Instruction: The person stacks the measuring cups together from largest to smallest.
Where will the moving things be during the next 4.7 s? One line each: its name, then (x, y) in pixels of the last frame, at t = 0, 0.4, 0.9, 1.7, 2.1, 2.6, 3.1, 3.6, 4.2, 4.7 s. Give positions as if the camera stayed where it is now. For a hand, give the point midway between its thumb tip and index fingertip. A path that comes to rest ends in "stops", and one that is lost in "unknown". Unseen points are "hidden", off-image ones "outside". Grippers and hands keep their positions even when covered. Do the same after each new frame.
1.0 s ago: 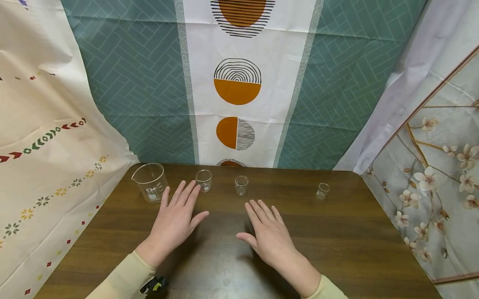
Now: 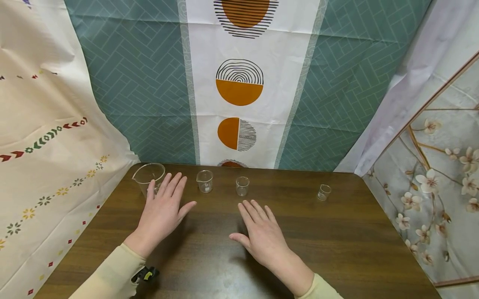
large glass beaker: (152, 181) (152, 181) (152, 181) (152, 181) (152, 181) (153, 183) (155, 184) (159, 186) (170, 191) (181, 197)
left hand: (187, 191) (180, 187) (171, 183) (161, 184) (161, 185) (162, 187) (165, 189) (167, 192) (176, 198) (187, 206)

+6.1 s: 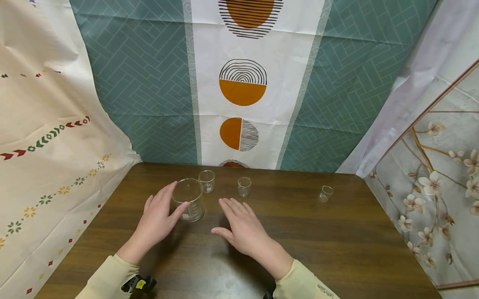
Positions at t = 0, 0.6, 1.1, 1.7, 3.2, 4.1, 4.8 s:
large glass beaker: (189, 199) (200, 203) (212, 209) (228, 216) (250, 224) (254, 226) (255, 225)
left hand: (180, 194) (189, 201) (200, 205) (215, 211) (237, 219) (243, 220) (243, 221)
right hand: (213, 215) (219, 215) (226, 218) (238, 221) (259, 222) (265, 225) (264, 228)

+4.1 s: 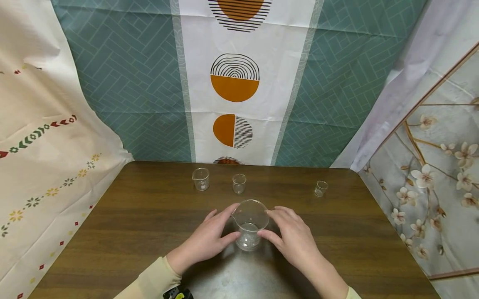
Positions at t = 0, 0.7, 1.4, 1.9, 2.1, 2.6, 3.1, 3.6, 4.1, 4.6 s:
left hand: (238, 219) (238, 219) (232, 221) (223, 217) (219, 210) (214, 203) (215, 203) (211, 199) (206, 189) (200, 180)
right hand: (260, 224) (259, 226) (256, 232) stops

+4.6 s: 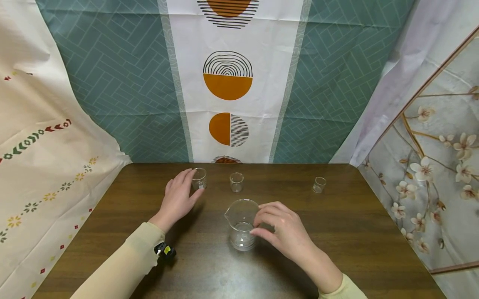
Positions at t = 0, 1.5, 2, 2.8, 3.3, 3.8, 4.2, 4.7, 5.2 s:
right hand: (251, 232) (246, 217) (243, 214) stops

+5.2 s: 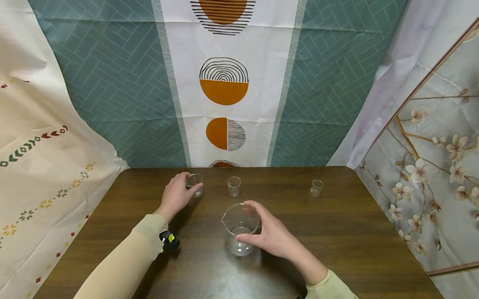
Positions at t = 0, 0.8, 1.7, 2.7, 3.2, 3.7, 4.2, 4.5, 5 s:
medium glass beaker: (195, 184) (199, 186) (204, 192) (216, 201) (220, 205) (223, 205) (226, 207) (230, 209) (234, 214)
left hand: (193, 181) (198, 183) (204, 191) (216, 201) (221, 205) (224, 205) (228, 208) (231, 209) (235, 214)

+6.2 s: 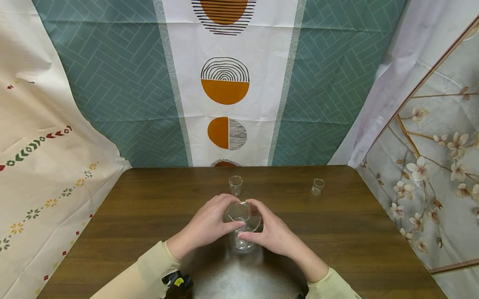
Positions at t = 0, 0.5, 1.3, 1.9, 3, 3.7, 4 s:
medium glass beaker: (239, 217) (240, 219) (242, 219) (242, 221) (241, 225) (242, 232) (242, 232)
left hand: (240, 215) (241, 216) (242, 218) (243, 220) (246, 224) (243, 220) (242, 218)

